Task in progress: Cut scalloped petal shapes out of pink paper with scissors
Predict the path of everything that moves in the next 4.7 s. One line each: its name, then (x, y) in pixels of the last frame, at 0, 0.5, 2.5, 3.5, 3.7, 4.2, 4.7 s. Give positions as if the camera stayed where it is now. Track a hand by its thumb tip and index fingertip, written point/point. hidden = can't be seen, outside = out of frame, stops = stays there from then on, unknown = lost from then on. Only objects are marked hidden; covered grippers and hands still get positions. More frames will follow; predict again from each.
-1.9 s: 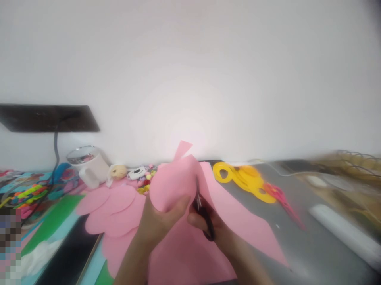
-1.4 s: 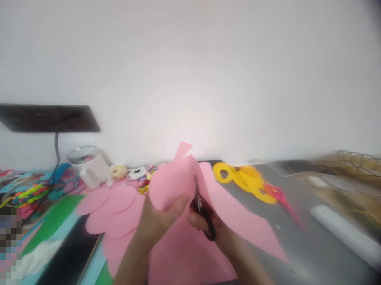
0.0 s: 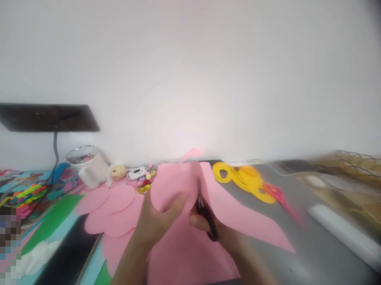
black-handled scissors: (202, 207) (202, 207) hidden (191, 208) (188, 210) (194, 204) (195, 203)
round pink paper cutout: (174, 188) (174, 189) (146, 171) (164, 180) (167, 180) (171, 186) (171, 188)
pink paper sheet with cut edge: (231, 206) (231, 205) (205, 205) (206, 186) (204, 184) (203, 179) (200, 177)
left hand: (185, 189)/(185, 184) (185, 191)/(186, 186) (151, 175)/(147, 197) (168, 179)/(165, 195) (170, 179)/(167, 190) (176, 185)/(170, 189) (174, 184)/(171, 197)

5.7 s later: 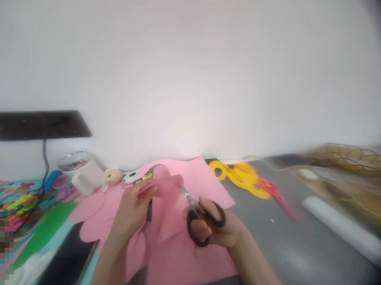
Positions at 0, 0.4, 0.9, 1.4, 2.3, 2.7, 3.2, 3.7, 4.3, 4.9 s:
black-handled scissors: (194, 207) (194, 207) (192, 207) (191, 209) (214, 189) (186, 210) (193, 202) stops
round pink paper cutout: (162, 184) (162, 186) (158, 187) (162, 189) (173, 185) (161, 184) (170, 186) stops
pink paper sheet with cut edge: (192, 186) (201, 181) stops
left hand: (158, 184)/(161, 183) (157, 184)/(161, 182) (157, 186)/(158, 190) (164, 190)/(163, 196) (179, 184)/(183, 192) (171, 183)/(173, 201) (176, 185)/(176, 205) (179, 189)/(175, 207) (178, 186)/(174, 205) (177, 186)/(171, 205)
right hand: (199, 197)/(183, 219) (201, 195)/(185, 221) (199, 194)/(182, 226) (189, 202)/(180, 218) (195, 185)/(202, 183) (170, 228)/(176, 215) (177, 214)/(185, 209) (175, 212)/(185, 210) (174, 216)/(184, 211) (175, 215)/(187, 212)

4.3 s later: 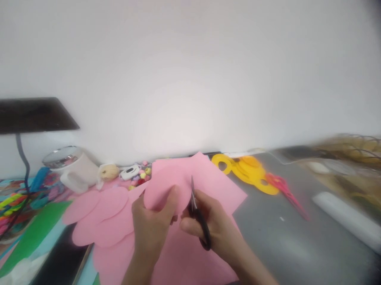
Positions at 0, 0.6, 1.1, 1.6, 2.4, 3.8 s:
left hand: (178, 187)/(173, 209) (176, 187)/(171, 208) (175, 188)/(169, 209) (173, 189)/(166, 202) (178, 190)/(173, 212) (180, 190)/(174, 203)
right hand: (173, 226)/(185, 215) (175, 224)/(189, 217) (174, 225)/(190, 218) (172, 222)/(180, 215) (171, 221)/(189, 215) (172, 223)/(190, 204)

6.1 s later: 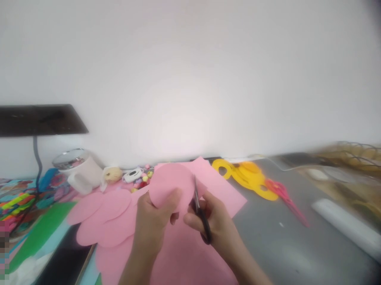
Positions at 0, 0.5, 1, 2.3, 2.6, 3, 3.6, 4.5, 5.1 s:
black-handled scissors: (199, 209) (198, 209) (200, 207) (200, 207) (199, 207) (199, 207) (199, 208) (207, 202) (213, 196)
round pink paper cutout: (171, 187) (171, 187) (173, 187) (173, 187) (172, 185) (171, 184) (170, 180) (174, 183) (181, 190)
left hand: (180, 192)/(173, 212) (179, 190)/(171, 211) (180, 193)/(171, 215) (180, 193)/(170, 212) (179, 193)/(168, 213) (177, 190)/(168, 209) (174, 184)/(169, 206) (177, 187)/(171, 203) (177, 189)/(165, 203)
right hand: (178, 216)/(194, 208) (181, 217)/(194, 210) (181, 216)/(194, 207) (180, 214)/(190, 199) (184, 215)/(192, 202) (185, 214)/(192, 202) (185, 216)/(191, 203) (191, 200)/(202, 182) (195, 195)/(199, 188)

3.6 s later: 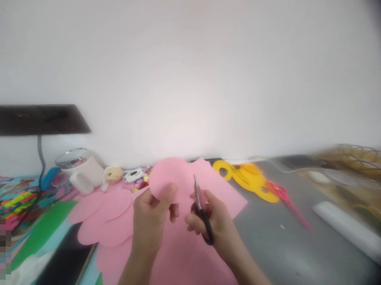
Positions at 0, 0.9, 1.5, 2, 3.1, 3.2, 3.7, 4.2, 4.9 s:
black-handled scissors: (199, 209) (208, 203) (214, 197) (206, 205) (200, 209) (200, 210) (202, 209) (202, 209) (210, 203)
round pink paper cutout: (171, 180) (175, 183) (182, 190) (179, 194) (173, 182) (173, 183) (176, 186) stops
left hand: (175, 185)/(170, 207) (178, 187)/(172, 204) (178, 189)/(166, 203) (177, 189)/(170, 201) (176, 187)/(170, 196) (176, 187)/(170, 196) (179, 189)/(173, 199) (176, 187)/(172, 199) (176, 187)/(173, 196)
right hand: (186, 217)/(191, 203) (192, 200)/(203, 183) (196, 195)/(200, 189) (188, 207)/(194, 204) (184, 218)/(189, 211) (183, 219)/(189, 217) (182, 216)/(192, 215) (183, 215)/(197, 217) (191, 201)/(195, 200)

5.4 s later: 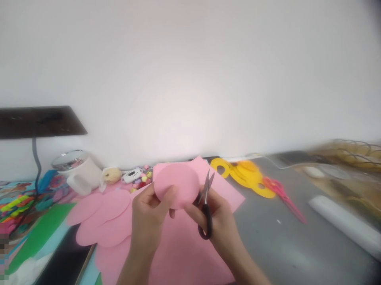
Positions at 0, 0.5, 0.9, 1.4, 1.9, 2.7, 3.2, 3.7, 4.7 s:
black-handled scissors: (205, 203) (197, 208) (198, 207) (198, 207) (198, 207) (196, 210) (209, 197) (207, 199) (207, 196)
round pink paper cutout: (177, 186) (170, 185) (172, 186) (172, 186) (170, 185) (167, 185) (182, 185) (186, 185) (186, 185)
left hand: (178, 187)/(173, 197) (173, 186)/(167, 195) (173, 187)/(169, 195) (172, 188)/(168, 195) (171, 186)/(167, 193) (167, 185)/(163, 196) (180, 188)/(176, 198) (89, 251)/(71, 228) (100, 243)/(113, 213)
right hand: (184, 204)/(188, 202) (177, 218)/(187, 215) (179, 215)/(188, 213) (179, 214)/(192, 214) (178, 216)/(192, 216) (180, 219)/(184, 216) (189, 197)/(200, 204) (189, 201)/(196, 203) (188, 198)/(192, 199)

